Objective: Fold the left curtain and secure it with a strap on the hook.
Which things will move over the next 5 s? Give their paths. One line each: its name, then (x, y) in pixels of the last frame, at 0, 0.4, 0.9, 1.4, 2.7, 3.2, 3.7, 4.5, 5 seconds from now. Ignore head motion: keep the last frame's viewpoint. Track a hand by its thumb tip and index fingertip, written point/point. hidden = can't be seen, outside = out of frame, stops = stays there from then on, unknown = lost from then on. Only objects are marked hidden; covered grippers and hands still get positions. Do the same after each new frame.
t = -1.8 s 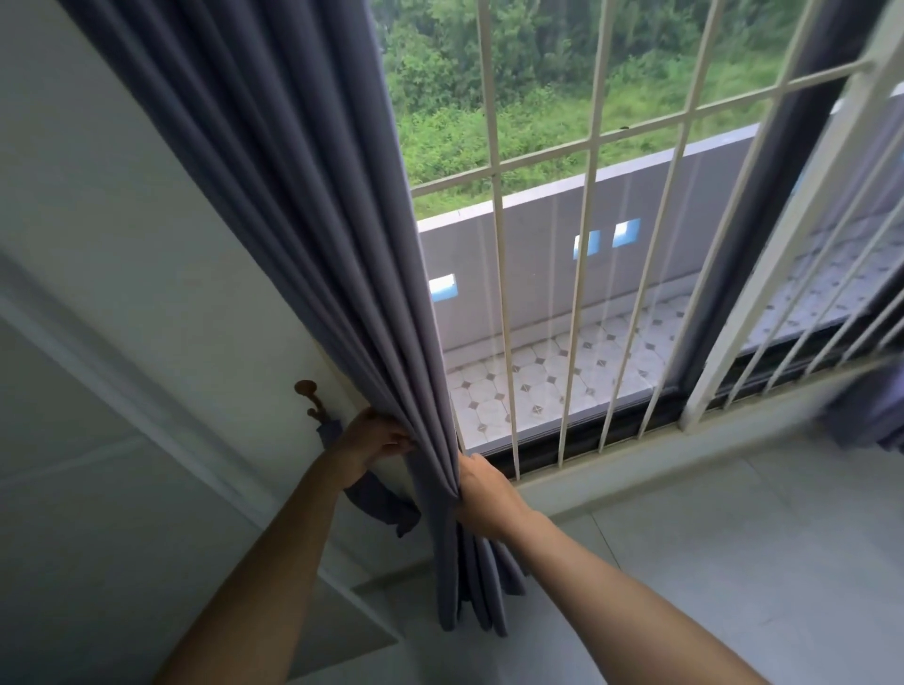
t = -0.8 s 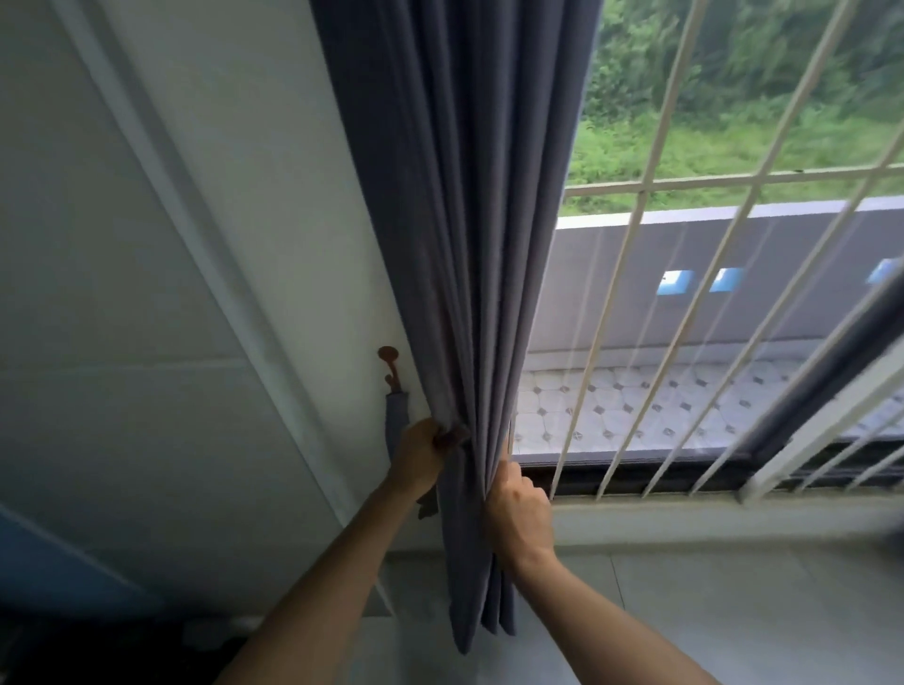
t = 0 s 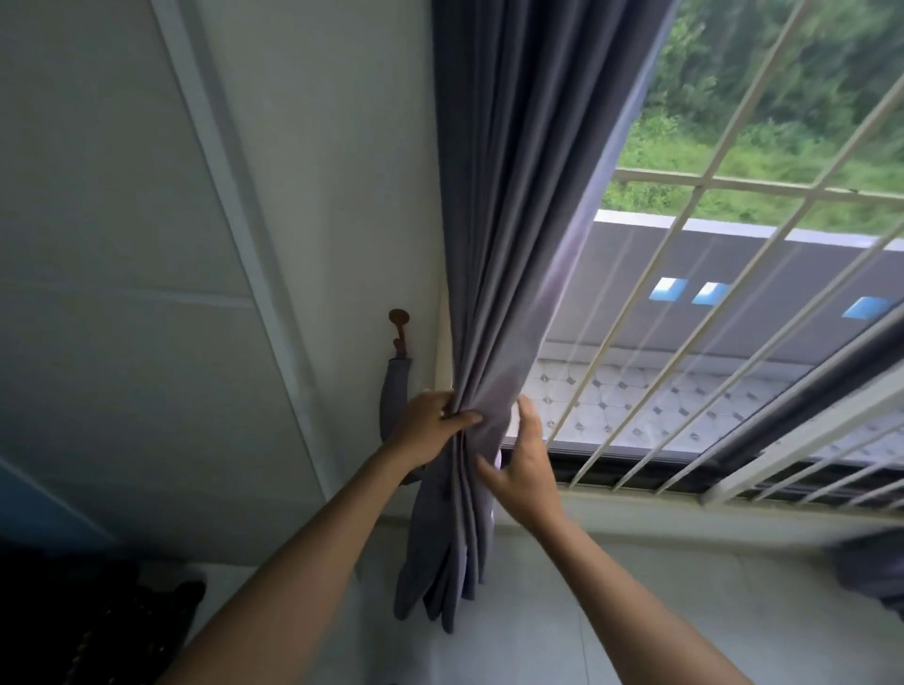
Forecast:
purple pleated curtain: (511, 261) (531, 256) (562, 224) (555, 268) (546, 265) (542, 274) (537, 269) (556, 222) (510, 211)
purple fabric tieback strap: (393, 410) (393, 410) (393, 410) (393, 410) (393, 410) (393, 410) (393, 410) (400, 414) (411, 445)
left hand: (482, 410)/(477, 406) (482, 418)/(456, 433) (469, 418)/(465, 429) (459, 409)/(435, 430) (467, 428)/(457, 446) (475, 434)/(467, 442) (473, 429)/(460, 442) (406, 399)/(395, 412) (417, 438)/(428, 452)
right hand: (475, 454)/(516, 395) (488, 428)/(486, 423) (490, 424)/(491, 431) (486, 429)/(491, 447) (460, 407)/(476, 391) (465, 415)/(485, 405) (464, 411)/(480, 415) (464, 400)/(476, 413) (457, 395)/(470, 405)

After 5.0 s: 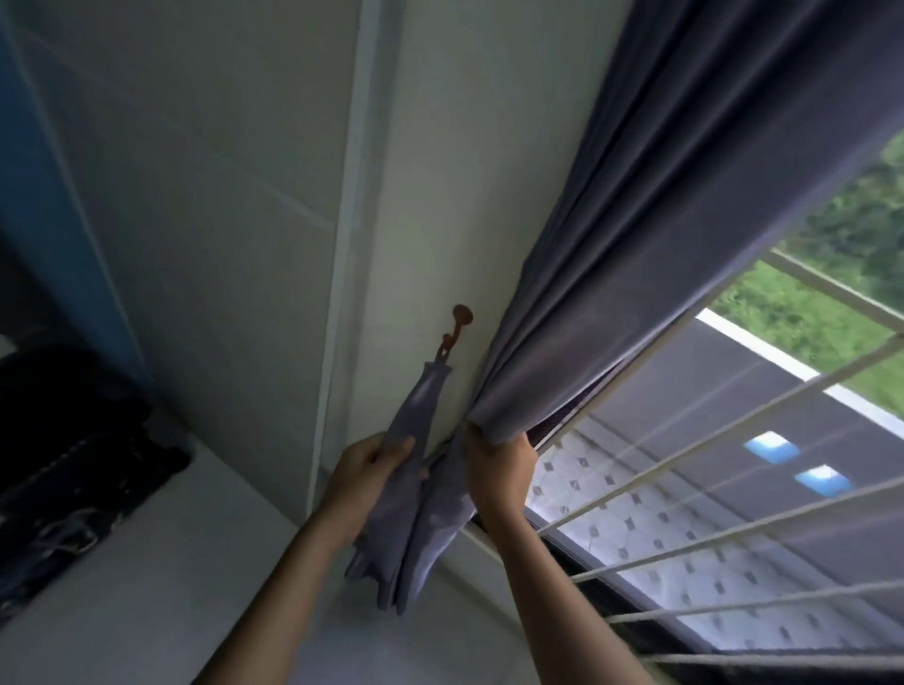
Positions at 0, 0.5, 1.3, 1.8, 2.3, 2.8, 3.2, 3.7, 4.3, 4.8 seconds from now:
purple pleated curtain: (636, 261) (592, 265) (595, 281) (604, 280) (611, 287) (609, 276) (596, 275) (594, 249) (622, 210) (660, 197)
purple fabric tieback strap: (405, 445) (452, 484) (464, 465) (480, 486) (486, 483) (484, 458) (470, 450) (476, 453) stops
left hand: (413, 441)/(416, 461) (459, 465)/(469, 488) (489, 458)/(449, 408) (490, 446)/(467, 410) (500, 454)/(474, 416) (498, 448)/(474, 443) (476, 455)/(457, 442) (460, 435)/(456, 422) (455, 432)/(454, 437) (452, 431)/(448, 438)
right hand: (476, 422)/(484, 440) (452, 438)/(464, 448) (475, 467)/(487, 458) (490, 460)/(503, 462) (503, 451)/(508, 449) (506, 462)/(480, 451) (478, 451)/(472, 442) (467, 464)/(472, 441) (486, 452)/(484, 435) (502, 446)/(492, 441)

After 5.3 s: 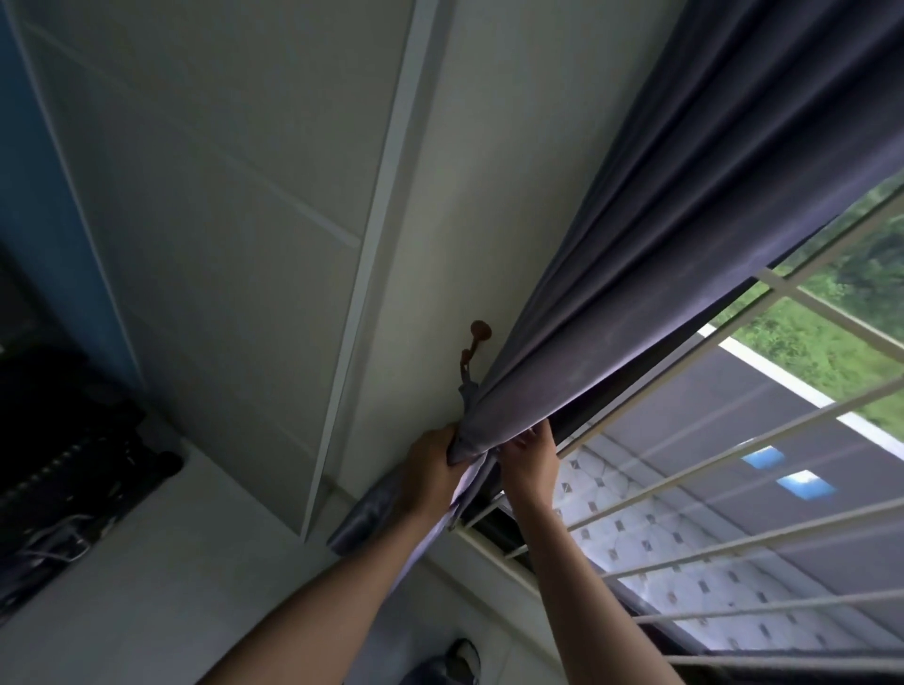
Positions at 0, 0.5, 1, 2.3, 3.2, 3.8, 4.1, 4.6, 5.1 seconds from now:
purple pleated curtain: (650, 261) (646, 280) (661, 281) (618, 297) (630, 300) (639, 293) (639, 294) (632, 308) (636, 313)
purple fabric tieback strap: (483, 473) (471, 392) (471, 388) (463, 444) (462, 402) (450, 384) (424, 373) (416, 422) (462, 414)
left hand: (483, 439)/(468, 450) (495, 459)/(475, 394) (506, 469)/(492, 406) (466, 433)/(480, 441) (468, 399)/(468, 404) (448, 382)/(418, 362) (405, 360)/(347, 330) (366, 421)/(339, 448) (452, 433)/(449, 384)
right hand: (502, 435)/(513, 424) (499, 436)/(513, 414) (509, 453)/(504, 431) (475, 468)/(485, 444) (473, 476)/(489, 463) (478, 471)/(500, 458) (481, 471)/(500, 463) (484, 467)/(494, 480) (483, 469)/(492, 486)

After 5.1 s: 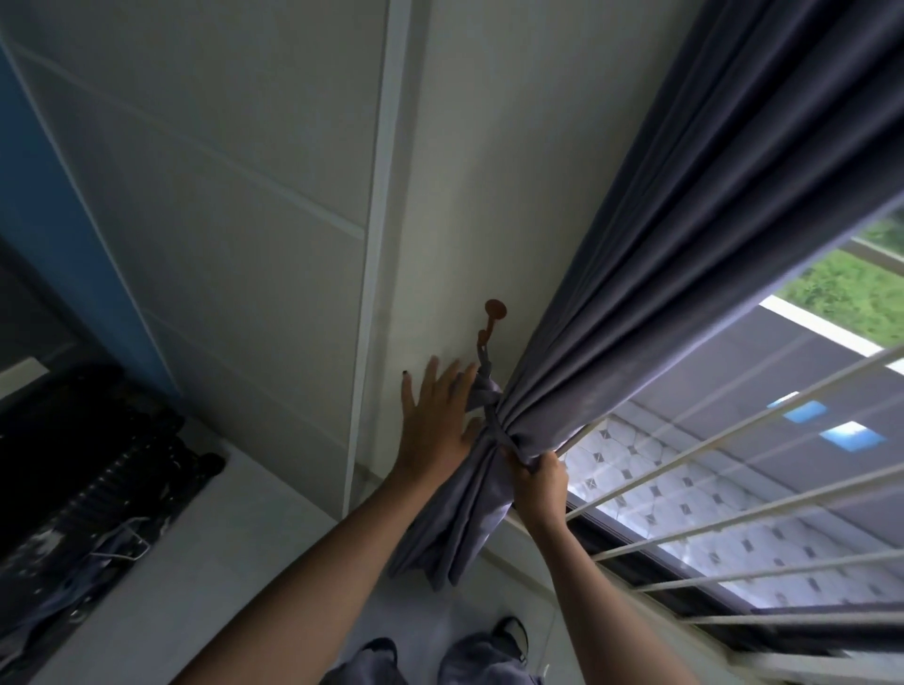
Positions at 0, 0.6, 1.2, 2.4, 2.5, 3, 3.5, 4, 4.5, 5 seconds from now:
purple pleated curtain: (657, 275) (636, 283) (642, 283) (647, 281) (647, 281) (661, 278) (659, 275) (649, 273) (658, 264) (671, 258)
purple fabric tieback strap: (484, 395) (482, 414) (476, 437) (517, 462) (525, 458) (534, 439) (526, 433) (503, 435) stops
left hand: (476, 415)/(469, 366) (476, 433)/(475, 421) (447, 464)/(454, 458) (490, 450)/(490, 460) (496, 448)/(492, 453) (539, 442)/(514, 403) (534, 437)/(515, 406) (496, 403)/(507, 405) (497, 393)/(497, 413) (519, 393)/(524, 392)
right hand: (510, 448)/(521, 464) (493, 447)/(519, 440) (511, 446)/(531, 466) (550, 477)/(546, 471) (554, 476)/(554, 469) (574, 447)/(573, 440) (550, 446)/(544, 424) (501, 462)/(526, 416) (500, 448)/(519, 406) (518, 460)/(508, 418)

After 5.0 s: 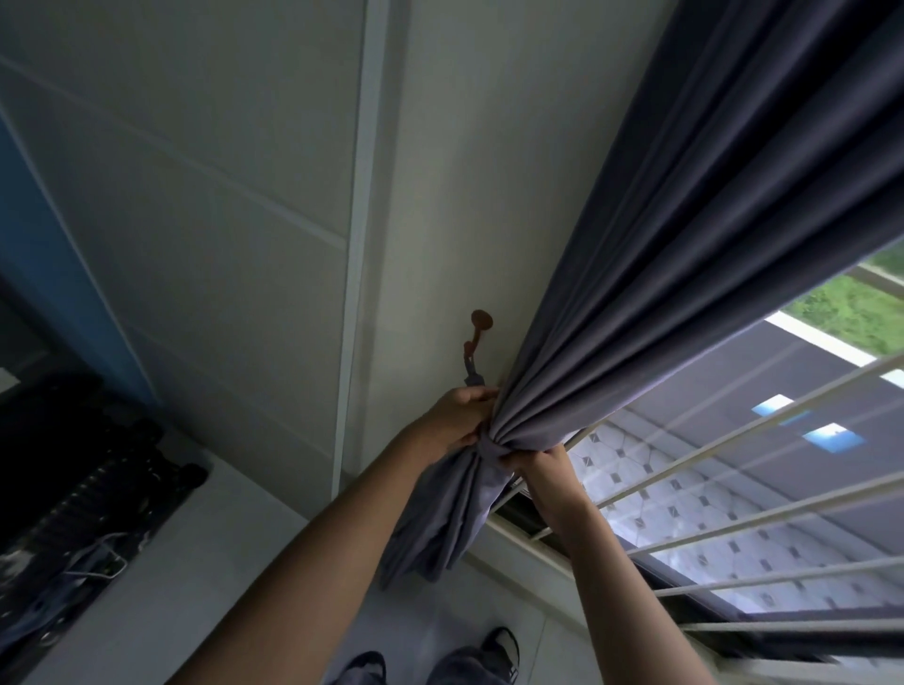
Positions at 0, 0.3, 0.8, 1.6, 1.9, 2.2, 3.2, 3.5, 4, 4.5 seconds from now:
purple pleated curtain: (657, 268) (650, 266) (652, 267) (673, 273) (670, 274) (668, 273) (674, 271) (655, 277) (668, 260) (671, 288)
purple fabric tieback strap: (490, 448) (487, 441) (470, 420) (482, 422) (481, 423) (481, 425) (484, 427) (484, 427) (484, 427) (507, 443)
left hand: (506, 405)/(511, 404) (489, 397)/(483, 397) (462, 347)/(456, 368) (468, 347)/(469, 338) (469, 350)/(466, 334) (470, 354)/(466, 343) (458, 403)/(451, 408) (472, 454)/(469, 454) (477, 457)/(474, 461) (493, 470)/(478, 474)
right hand: (506, 473)/(494, 431) (491, 478)/(500, 439) (485, 474)/(493, 468) (502, 477)/(506, 471) (499, 474)/(505, 470) (498, 477)/(504, 468) (500, 486)/(516, 504) (493, 475)/(494, 498) (495, 472)/(502, 477) (535, 508)/(532, 526)

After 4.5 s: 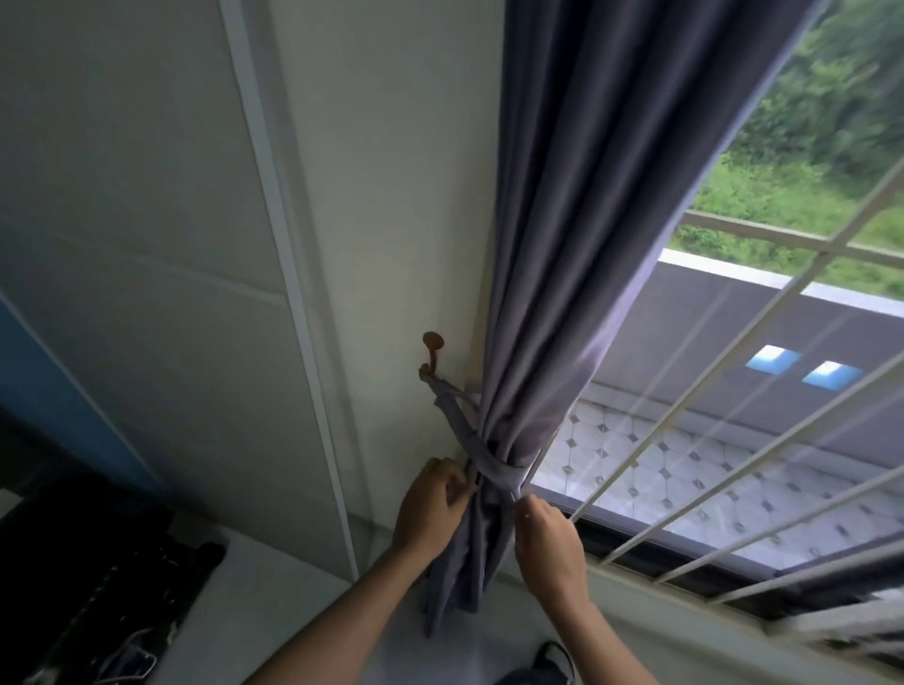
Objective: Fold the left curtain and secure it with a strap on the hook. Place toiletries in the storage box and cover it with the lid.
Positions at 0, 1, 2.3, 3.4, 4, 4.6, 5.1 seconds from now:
purple pleated curtain: (572, 275) (564, 297) (536, 330) (570, 499) hidden hidden hidden
left hand: (475, 482)/(462, 489) (480, 487)/(473, 471) (463, 487)/(456, 497) outside outside outside outside
right hand: (522, 509)/(523, 528) (510, 489)/(520, 454) (500, 519)/(501, 485) outside unknown

